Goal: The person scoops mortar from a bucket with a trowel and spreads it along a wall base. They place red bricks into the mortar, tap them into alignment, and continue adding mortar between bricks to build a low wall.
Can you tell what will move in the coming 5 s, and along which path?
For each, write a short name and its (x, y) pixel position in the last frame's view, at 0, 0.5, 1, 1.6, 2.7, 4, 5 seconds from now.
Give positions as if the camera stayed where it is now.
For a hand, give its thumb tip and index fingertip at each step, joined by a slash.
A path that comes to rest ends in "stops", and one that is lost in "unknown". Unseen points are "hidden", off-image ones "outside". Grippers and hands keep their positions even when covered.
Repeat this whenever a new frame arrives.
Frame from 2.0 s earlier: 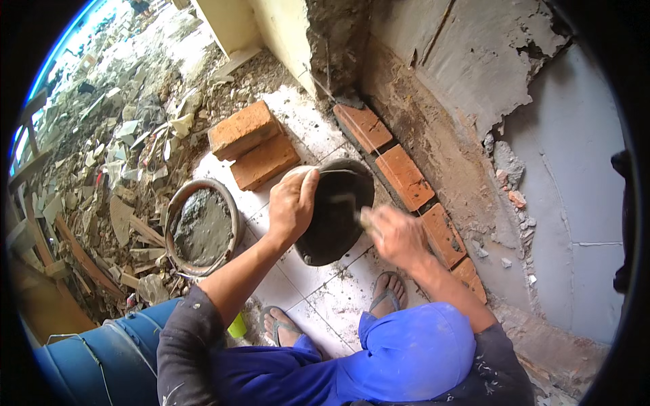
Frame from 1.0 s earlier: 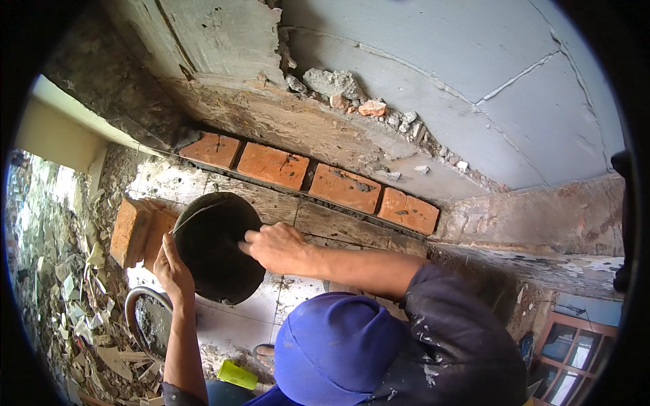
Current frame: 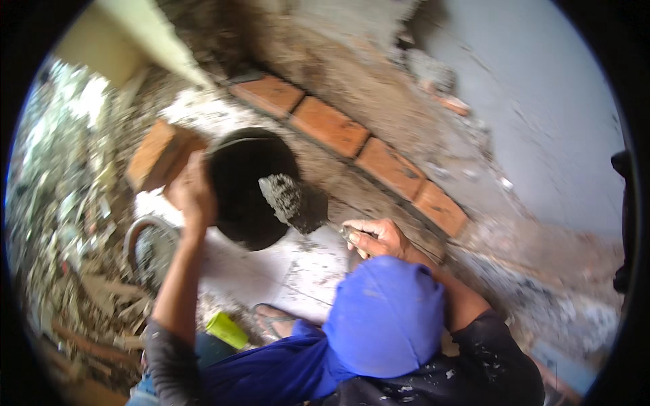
dark grey mortar bucket: (251, 189) (242, 183) (234, 184) (235, 182) (249, 186) (255, 195) (237, 196)
masonry trowel: (313, 216) (493, 235) (481, 235) (475, 234) (266, 184) (281, 211) (261, 82)
left hand: (198, 155)/(203, 158) (187, 136)/(188, 163) (173, 148)/(183, 155) (176, 146)/(186, 150) (221, 143)/(224, 158) (210, 169)/(222, 174) (175, 204)/(191, 198)
right hand: (353, 239)/(343, 226) (508, 235)/(514, 239) (496, 228)/(495, 228) (487, 229)/(489, 230) (282, 194)/(274, 184) (283, 209)/(285, 214) (269, 91)/(276, 90)

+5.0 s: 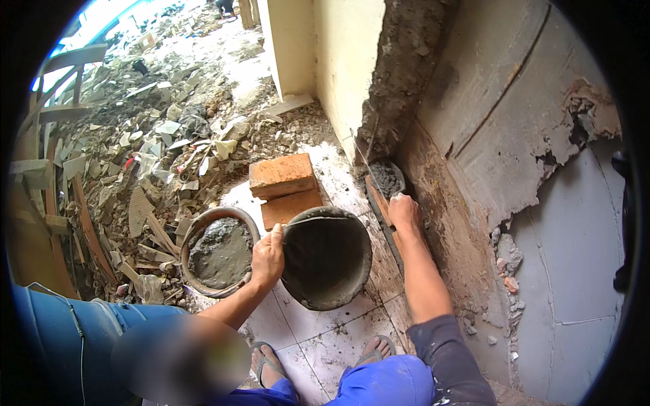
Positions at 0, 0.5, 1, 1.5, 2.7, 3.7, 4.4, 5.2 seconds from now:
dark grey mortar bucket: (325, 258) (327, 254) (270, 185) (279, 205) (275, 196) (280, 184) (318, 195) (334, 278)
masonry trowel: (391, 187) (397, 183) (435, 234) (328, 201) (291, 177) (314, 179) (355, 217) (394, 254)
left hand: (278, 225)/(287, 230) (284, 221)/(289, 230) (190, 173)/(209, 172) (212, 160)/(228, 171) (207, 150)/(228, 166) (198, 150)/(219, 142) (279, 173)/(282, 160) (287, 232)/(303, 242)
right hand: (393, 198)/(396, 200) (400, 195)/(405, 199) (430, 270)/(430, 255) (332, 220)/(338, 223) (305, 207)/(299, 190) (320, 210)/(318, 190) (362, 210)/(364, 209) (418, 290)/(405, 272)

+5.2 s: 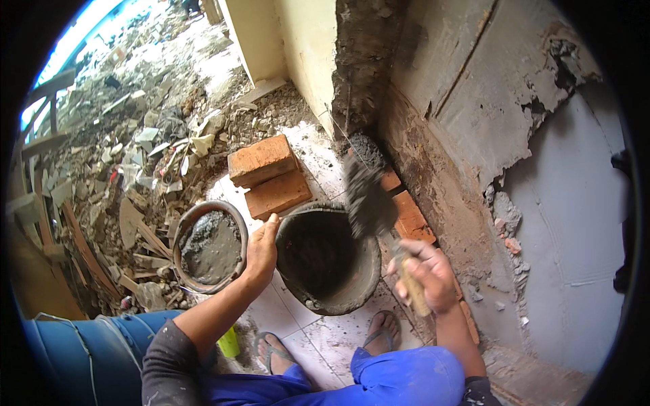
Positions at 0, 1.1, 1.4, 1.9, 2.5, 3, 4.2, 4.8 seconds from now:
dark grey mortar bucket: (327, 258) (328, 283) (327, 280) (232, 175) (197, 223) stops
brown-rimmed mortar bucket: (210, 247) (210, 247) (210, 247) (210, 247) (210, 247) (215, 251) (334, 262) (332, 262)
masonry trowel: (382, 225) (387, 150) (386, 165) (435, 177) (379, 215) (367, 243) (359, 288) (340, 221)
left hand: (272, 217)/(289, 225) (273, 310)/(282, 306) (279, 310)/(280, 301) (175, 249)/(175, 233) (178, 256)/(180, 268) (222, 218)/(228, 232) (282, 248)/(290, 259) (273, 240)/(284, 250)
right hand: (412, 261)/(397, 243) (397, 149)/(399, 150) (399, 159)/(399, 165) (457, 194)/(454, 185) (407, 233)/(407, 219) (385, 261)/(388, 249) (360, 293)/(361, 290) (372, 234)/(375, 232)

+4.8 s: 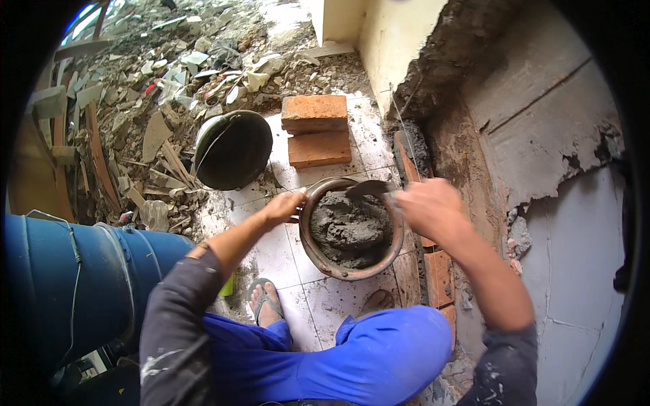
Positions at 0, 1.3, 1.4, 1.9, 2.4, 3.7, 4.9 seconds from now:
brown-rimmed mortar bucket: (351, 228) (361, 226) (365, 227) (379, 226) (353, 227) (361, 226) (384, 229)
masonry trowel: (381, 191) (393, 242) (414, 225) (388, 259) (435, 192) (428, 241) (380, 267)
left hand: (305, 190)/(309, 204) (319, 182)/(333, 184) (324, 182)/(337, 185) (337, 176)/(347, 181) (302, 184)/(314, 184) (315, 176)/(325, 180) (354, 177)/(360, 185)
right hand: (406, 211)/(408, 211) (414, 271)/(415, 256) (420, 262)/(423, 247) (406, 269)/(393, 266) (436, 207)/(444, 201) (437, 269)/(431, 256) (396, 283)/(391, 271)

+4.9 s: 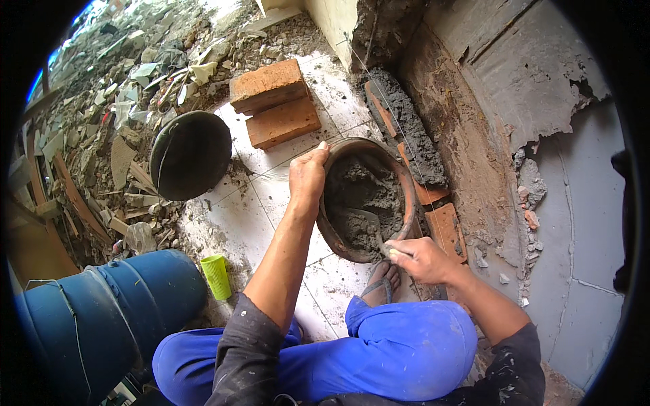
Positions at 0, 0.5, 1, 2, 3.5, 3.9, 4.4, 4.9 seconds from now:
brown-rimmed mortar bucket: (365, 200) (343, 202) (344, 202) (364, 202) (359, 202) (369, 202) (340, 199) (372, 206)
masonry trowel: (374, 241) (428, 106) (419, 88) (386, 244) (385, 220) (373, 241) (455, 208) (403, 221)
left hand: (323, 145)/(334, 152) (285, 160)/(299, 159) (286, 160)/(300, 161) (324, 148)/(335, 154) (312, 156)/(326, 160) (328, 150)/(339, 156) (283, 152)/(295, 154) (347, 146)/(351, 157)
right hand: (395, 256)/(387, 242) (433, 130)/(430, 124) (425, 103)/(426, 105) (405, 257)/(398, 243) (417, 244)/(413, 228) (394, 261)/(382, 253) (454, 238)/(464, 226) (411, 242)/(410, 226)

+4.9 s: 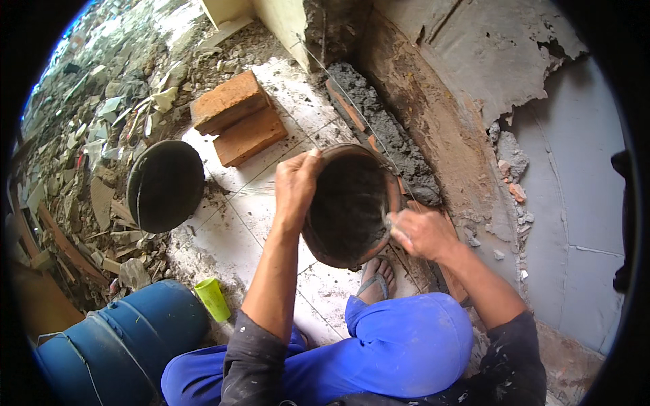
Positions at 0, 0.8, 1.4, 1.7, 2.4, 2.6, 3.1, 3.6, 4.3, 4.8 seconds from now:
brown-rimmed mortar bucket: (349, 206) (351, 205) (342, 206) (326, 207) (351, 199) (344, 200) (351, 207) (356, 210) (330, 206) (346, 205)
masonry trowel: (384, 215) (373, 231) (375, 241) (455, 227) (391, 222) (375, 185) (382, 217) (367, 251) (473, 267) (377, 202)
left hand: (314, 150)/(321, 161) (309, 153)/(319, 158) (292, 155)/(301, 161) (266, 162)/(276, 163) (318, 140)/(323, 152) (306, 144)/(315, 156) (322, 151)/(323, 168) (326, 153)/(332, 161) (277, 154)/(288, 156) (321, 152)/(320, 161)
right hand: (395, 235)/(393, 219) (395, 248)/(393, 235) (402, 259)/(390, 252) (456, 257)/(459, 242) (418, 239)/(423, 239) (399, 224)/(395, 207) (400, 234)/(399, 225) (389, 265)/(379, 258) (467, 287)/(477, 276) (390, 228)/(390, 217)

